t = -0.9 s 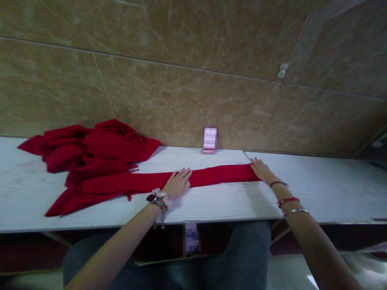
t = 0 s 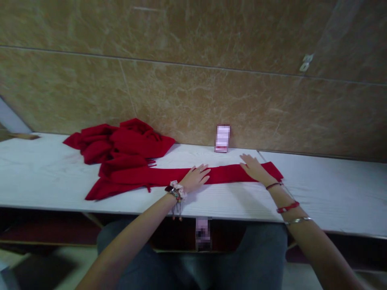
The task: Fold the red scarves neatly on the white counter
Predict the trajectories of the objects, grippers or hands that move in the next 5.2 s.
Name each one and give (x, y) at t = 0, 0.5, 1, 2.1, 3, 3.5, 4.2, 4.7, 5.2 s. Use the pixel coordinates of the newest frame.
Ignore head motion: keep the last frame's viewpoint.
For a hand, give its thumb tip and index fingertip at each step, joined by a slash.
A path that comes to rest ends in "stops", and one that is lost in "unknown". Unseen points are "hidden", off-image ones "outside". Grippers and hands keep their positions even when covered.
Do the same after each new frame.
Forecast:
red fringed scarf: (181, 176) (182, 177) (182, 177) (182, 177) (182, 177) (169, 176) (172, 176) (174, 169) (190, 151)
left hand: (208, 177)/(210, 171) (165, 185)/(171, 176) (150, 184)/(167, 176) (173, 180)/(179, 172) (174, 178)/(179, 171) (163, 176)/(164, 172) (171, 174)/(167, 173) (174, 166)/(175, 165) (191, 143)/(194, 141)
right hand: (241, 164)/(239, 157) (200, 185)/(193, 180) (205, 183)/(194, 179) (188, 181)/(186, 172) (193, 184)/(191, 174) (171, 186)/(168, 185) (176, 181)/(175, 181) (175, 177)/(173, 176) (196, 153)/(193, 150)

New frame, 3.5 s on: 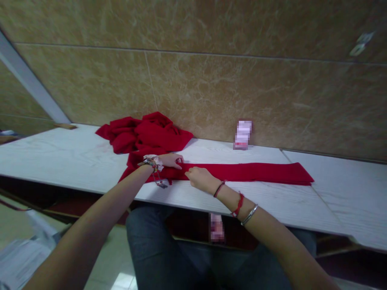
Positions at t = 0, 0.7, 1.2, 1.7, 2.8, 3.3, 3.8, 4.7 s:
red fringed scarf: (189, 169) (192, 169) (194, 163) (212, 146) (235, 165) (233, 167) (205, 161) (196, 158)
left hand: (183, 169)/(183, 165) (190, 167)/(186, 166) (194, 160)/(194, 159) (213, 137)/(215, 136) (265, 174)/(270, 160) (258, 173)/(266, 167) (220, 169)/(228, 164) (211, 165)/(215, 158)
right hand: (191, 179)/(188, 178) (197, 175)/(194, 174) (195, 171)/(193, 170) (220, 148)/(215, 145) (317, 161)/(304, 151) (313, 175)/(302, 161) (270, 172)/(263, 160) (260, 170)/(253, 164)

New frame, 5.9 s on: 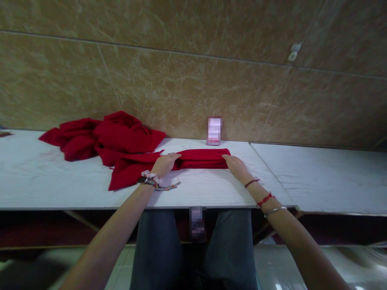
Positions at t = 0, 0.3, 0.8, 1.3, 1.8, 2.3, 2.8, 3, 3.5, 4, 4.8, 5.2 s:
red fringed scarf: (180, 160) (185, 158) (183, 158) (185, 159) (191, 159) (193, 158) stops
left hand: (173, 159)/(181, 155) (185, 167)/(186, 157) (175, 161)/(182, 158) (174, 160)/(184, 158) (182, 167)/(192, 158) (178, 163)/(193, 158) (182, 163)/(191, 160) (181, 165)/(193, 161) (180, 166)/(195, 161) (181, 166)/(195, 161) (178, 166)/(194, 160) (178, 163)/(194, 159)

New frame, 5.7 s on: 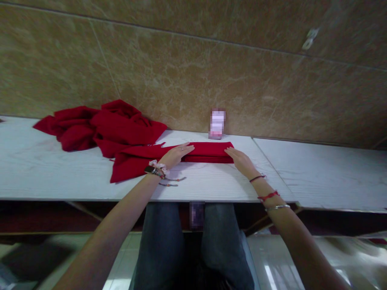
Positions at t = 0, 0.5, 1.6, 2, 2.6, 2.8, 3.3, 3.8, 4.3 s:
red fringed scarf: (190, 154) (190, 155) (176, 153) (175, 154) (174, 153) (172, 154) (173, 153) (172, 153) (169, 153)
left hand: (179, 155)/(195, 150) (180, 157)/(194, 153) (204, 155)/(210, 150) (203, 155)/(208, 149) (199, 153)/(202, 149) (197, 152)/(195, 147) (199, 153)/(204, 150) (198, 153)/(202, 146) (192, 152)/(190, 144)
right hand: (234, 157)/(223, 151) (234, 159)/(223, 152) (230, 142)/(227, 137) (223, 151)/(218, 146) (214, 153)/(209, 148) (222, 153)/(218, 147) (215, 154)/(212, 148) (218, 152)/(213, 146) (231, 152)/(226, 147)

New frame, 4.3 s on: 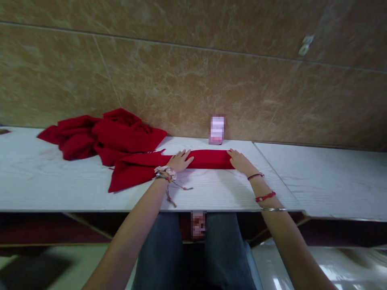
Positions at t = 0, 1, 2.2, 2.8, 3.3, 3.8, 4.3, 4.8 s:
red fringed scarf: (169, 160) (205, 161) (212, 156) (211, 158) (208, 162) (203, 164) (212, 164) (209, 164)
left hand: (192, 158)/(190, 151) (201, 168)/(203, 158) (173, 158)/(175, 153) (164, 158)/(165, 156) (132, 128)/(131, 122) (138, 156)/(126, 147) (132, 155)/(131, 152) (146, 168)/(154, 161)
right hand: (232, 158)/(226, 152) (248, 161)/(243, 154) (211, 163)/(206, 158) (213, 165)/(208, 160) (215, 161)/(212, 162) (216, 164)/(209, 162) (229, 164)/(221, 162) (220, 164)/(213, 162)

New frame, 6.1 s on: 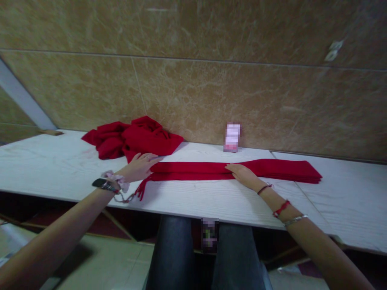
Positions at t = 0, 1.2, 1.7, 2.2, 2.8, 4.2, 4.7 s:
right hand: (233, 173)/(224, 168) (233, 178)/(223, 175) (228, 177)/(221, 169) (218, 170)/(216, 162) (223, 168)/(223, 160) (224, 169)/(223, 162) (215, 171)/(214, 163)

